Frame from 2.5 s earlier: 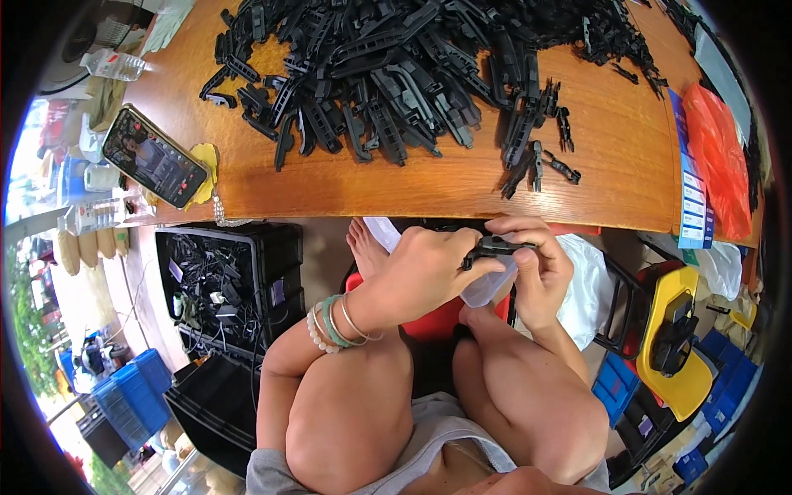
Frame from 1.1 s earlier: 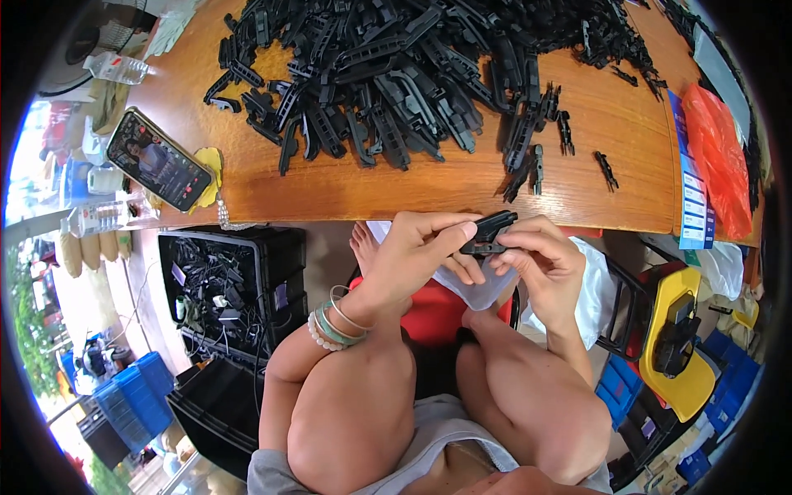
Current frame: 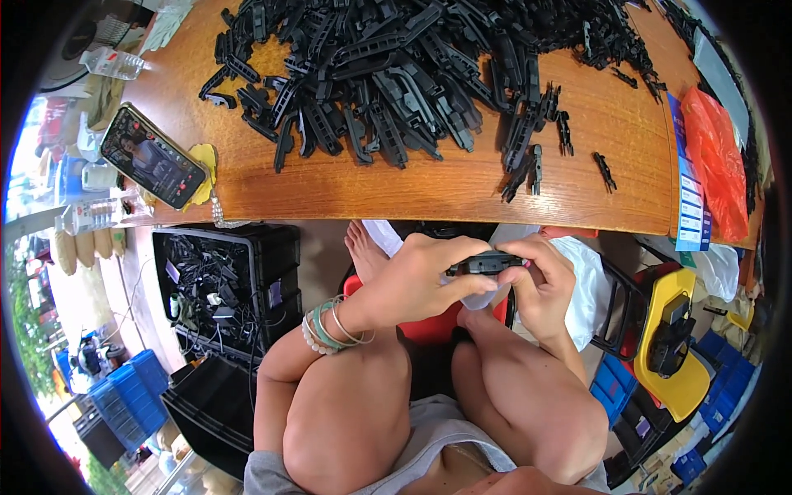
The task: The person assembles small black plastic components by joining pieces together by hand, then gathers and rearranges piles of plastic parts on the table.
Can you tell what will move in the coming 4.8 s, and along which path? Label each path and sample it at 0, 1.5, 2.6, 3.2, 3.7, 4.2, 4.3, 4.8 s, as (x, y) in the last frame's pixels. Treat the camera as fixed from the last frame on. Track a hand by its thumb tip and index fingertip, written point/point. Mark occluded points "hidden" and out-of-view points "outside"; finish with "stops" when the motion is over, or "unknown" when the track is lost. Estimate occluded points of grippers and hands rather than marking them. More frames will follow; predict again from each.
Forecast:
long black plastic housing: (483, 261) (510, 253) (504, 248) (475, 257) hidden hidden hidden hidden
small black plastic clip: (488, 267) (516, 258) (507, 253) (478, 260) hidden hidden hidden hidden
small black plastic clip: (536, 170) (536, 170) (536, 170) (536, 170) (549, 159) (534, 198) (498, 225) (498, 239)
long black plastic housing: hidden hidden hidden hidden hidden (471, 152) (495, 189) (494, 224)
left hand: (485, 282)/(492, 252) (494, 283)/(500, 244) (485, 235)/(495, 238) (431, 192)/(431, 189) (396, 95)/(410, 82) (448, 154)/(443, 151) (465, 182)/(469, 180) (483, 246)/(495, 209)
right hand: (494, 271)/(501, 246) (511, 258)/(502, 231) (536, 235)/(508, 245) (510, 240)/(513, 256) (556, 169)/(565, 161) (541, 205)/(540, 184) (518, 228)/(518, 209) (505, 245)/(517, 217)

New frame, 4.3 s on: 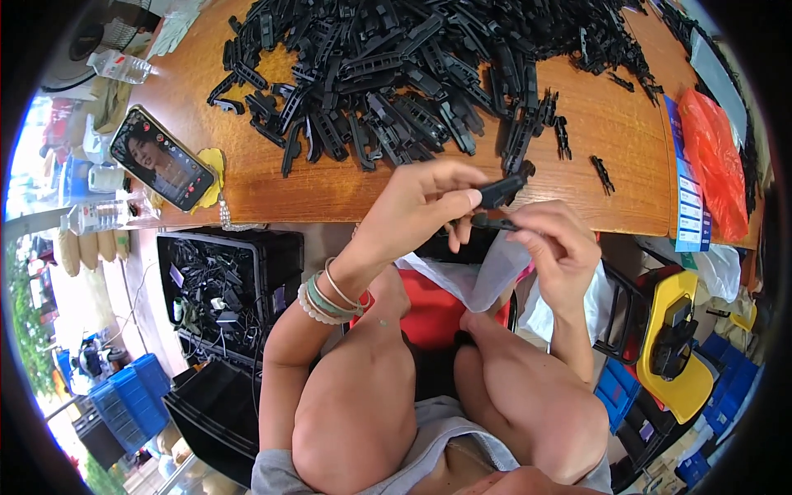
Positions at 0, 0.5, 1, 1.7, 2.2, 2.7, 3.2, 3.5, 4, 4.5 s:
small black plastic clip: (497, 224) (498, 238) (496, 245) hidden hidden hidden hidden hidden hidden hidden
long black plastic housing: (496, 193) (495, 227) (492, 241) hidden hidden hidden hidden hidden hidden hidden
small black plastic clip: (515, 187) (515, 187) (515, 187) (515, 193) (543, 190) (517, 233) (499, 240) (500, 251) (499, 246) hidden
long black plastic housing: hidden hidden hidden hidden (406, 152) (468, 187) (496, 228) (499, 240) (498, 240) hidden
left hand: (467, 186)/(471, 184) (485, 249)/(496, 212) (493, 256)/(497, 231) (380, 161)/(383, 156) (387, 172)/(394, 145) (455, 195)/(462, 182) (496, 252)/(506, 223) (482, 260)/(504, 225) (486, 258)/(502, 228) (420, 154)/(430, 139)
right hand: (518, 230)/(519, 212) (507, 248)/(518, 220) (506, 251)/(513, 229) (520, 198)/(524, 186) (539, 202)/(555, 189) (532, 235)/(534, 219) (506, 250)/(513, 233) (500, 254)/(515, 219) (500, 251)/(513, 230) (510, 199)/(530, 188)

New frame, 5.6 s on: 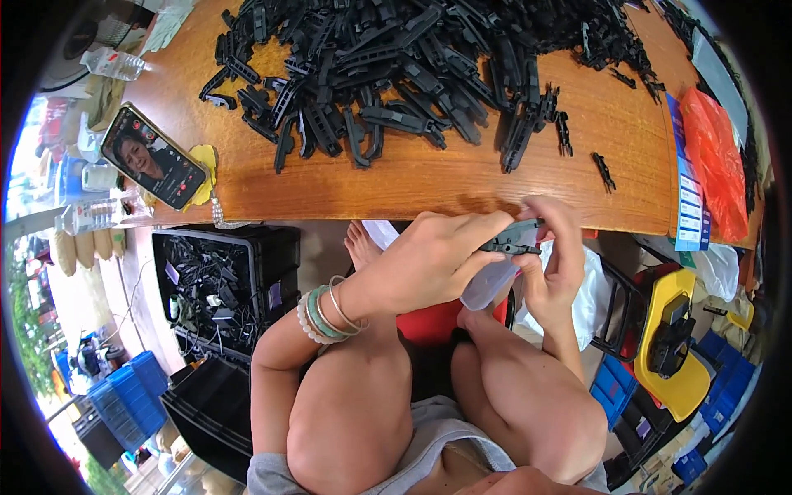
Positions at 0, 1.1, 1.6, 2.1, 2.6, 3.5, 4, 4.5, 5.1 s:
small black plastic clip: (563, 134) (567, 130) (557, 191) (535, 225) (511, 231) (525, 237) hidden hidden hidden
long black plastic housing: (515, 144) (532, 148) (501, 174) (520, 202) (516, 214) (519, 229) hidden hidden hidden
long black plastic housing: hidden hidden (500, 117) (500, 117) (500, 117) (500, 117) (496, 124) (492, 133) (468, 182)
small black plastic clip: hidden hidden hidden hidden hidden (552, 107) (552, 109) (545, 137) (558, 163)
left hand: (492, 255)/(510, 219) (516, 161)/(525, 151) (501, 174)/(513, 168) (511, 190)/(514, 204) (511, 222)/(518, 215) (504, 248)/(516, 218) (498, 131)/(507, 118) (482, 133)/(485, 126) (460, 165)/(477, 180)
right hand: (516, 241)/(534, 219) (569, 148)/(574, 141) (576, 193)/(558, 179) (547, 218)/(540, 211) (515, 240)/(521, 230) (521, 239)/(528, 219) (563, 119)/(558, 98) (550, 152)/(552, 142) (551, 170)/(554, 162)

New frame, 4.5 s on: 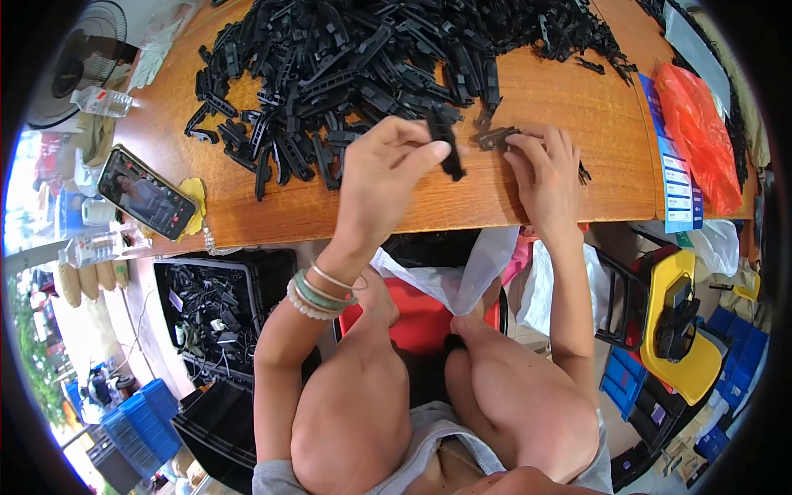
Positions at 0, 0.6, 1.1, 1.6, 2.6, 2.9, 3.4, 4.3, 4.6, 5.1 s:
long black plastic housing: (445, 144) (433, 193) (461, 193) (462, 218) hidden hidden hidden hidden hidden hidden
small black plastic clip: (505, 139) (522, 163) (475, 214) (463, 232) hidden hidden hidden hidden hidden hidden
small black plastic clip: (490, 139) (490, 139) (490, 139) (490, 139) (483, 164) (488, 171) (470, 219) (462, 236) hidden hidden
long black plastic housing: hidden (359, 141) (359, 141) (359, 141) (370, 137) (396, 151) (481, 199) (468, 231) hidden hidden
small black plastic clip: hidden (483, 117) (483, 117) (483, 117) (483, 117) (483, 117) (483, 117) (483, 117) (483, 117) (511, 143)
long black plastic housing: hidden hidden hidden hidden (417, 135) (417, 135) (417, 135) (417, 135) (426, 138) (419, 154)
left hand: (438, 145)/(441, 137) (424, 178)/(445, 190) (446, 184)/(458, 198) (458, 240)/(465, 205) (358, 140)/(359, 129) (391, 171)/(377, 160) (471, 216)/(469, 195) (463, 247)/(467, 217) (415, 141)/(422, 123) (417, 145)/(407, 139)
right hand: (517, 152)/(517, 142) (520, 170)/(522, 162) (494, 207)/(489, 198) (483, 226)/(488, 202) (510, 163)/(505, 151) (500, 181)/(498, 172) (485, 223)/(490, 210) (482, 245)/(485, 217) (504, 142)/(502, 127) (521, 148)/(521, 141)

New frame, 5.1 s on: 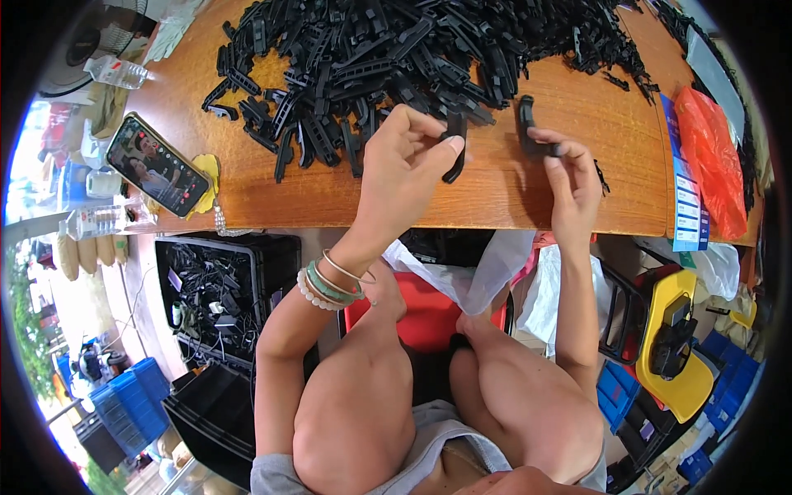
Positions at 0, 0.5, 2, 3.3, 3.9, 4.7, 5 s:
small black plastic clip: (542, 148) (491, 215) (512, 245) hidden hidden hidden hidden
long black plastic housing: (454, 148) (485, 195) (507, 237) hidden hidden hidden hidden
long black plastic housing: (526, 120) (526, 120) (526, 120) (524, 132) (495, 220) (504, 246) (501, 247)
small black plastic clip: hidden hidden hidden (595, 147) (503, 234) (507, 254) (505, 252)
left hand: (451, 139)/(441, 132) (478, 187)/(488, 184) (495, 258)/(504, 226) (497, 143)/(500, 132) (485, 223)/(491, 210) (488, 265)/(501, 231) (490, 269)/(499, 234)
right hand: (549, 155)/(550, 147) (505, 219)/(494, 209) (504, 244)/(518, 222) (595, 153)/(598, 139) (505, 246)/(506, 224) (494, 261)/(512, 229) (499, 254)/(512, 229)

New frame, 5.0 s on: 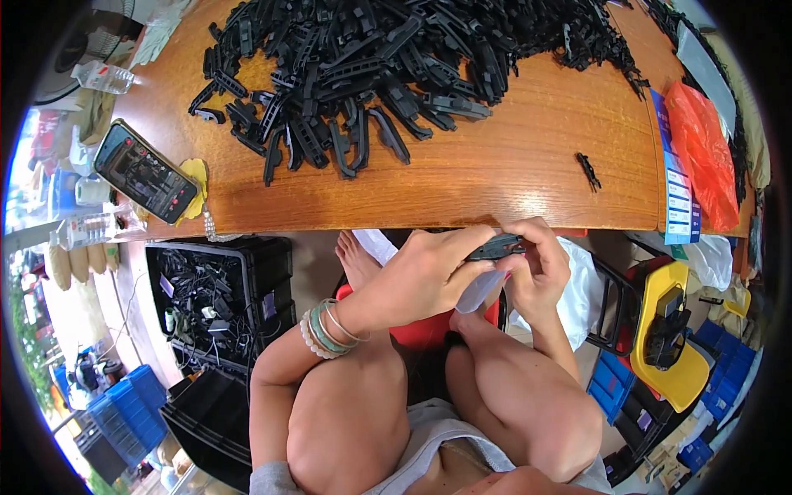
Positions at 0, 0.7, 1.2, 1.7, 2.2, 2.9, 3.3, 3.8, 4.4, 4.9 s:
small black plastic clip: (588, 171) (588, 171) (608, 239) hidden hidden hidden hidden hidden hidden hidden
long black plastic housing: (495, 246) (465, 272) hidden hidden hidden hidden hidden hidden hidden hidden
small black plastic clip: (499, 251) (466, 274) hidden hidden hidden hidden hidden hidden hidden hidden
heap of small black plastic clips: (562, 30) (562, 30) (562, 30) (562, 30) (570, 20) (537, 8) (534, 17) (537, 38) (557, 85) (549, 76)
left hand: (483, 267)/(492, 233) (427, 196)/(428, 186) (417, 223)/(424, 215) (420, 246)/(428, 234) (513, 188)/(536, 151) outside outside outside (532, 9)/(517, 12) outside
right hand: (492, 252)/(505, 228) (528, 226)/(525, 219) (599, 249)/(601, 241) (597, 244)/(598, 235) (638, 48)/(633, 41) (595, 36)/(593, 20) (588, 19)/(584, 8) (584, 50)/(584, 35) (632, 95)/(625, 83) (612, 37)/(594, 25)

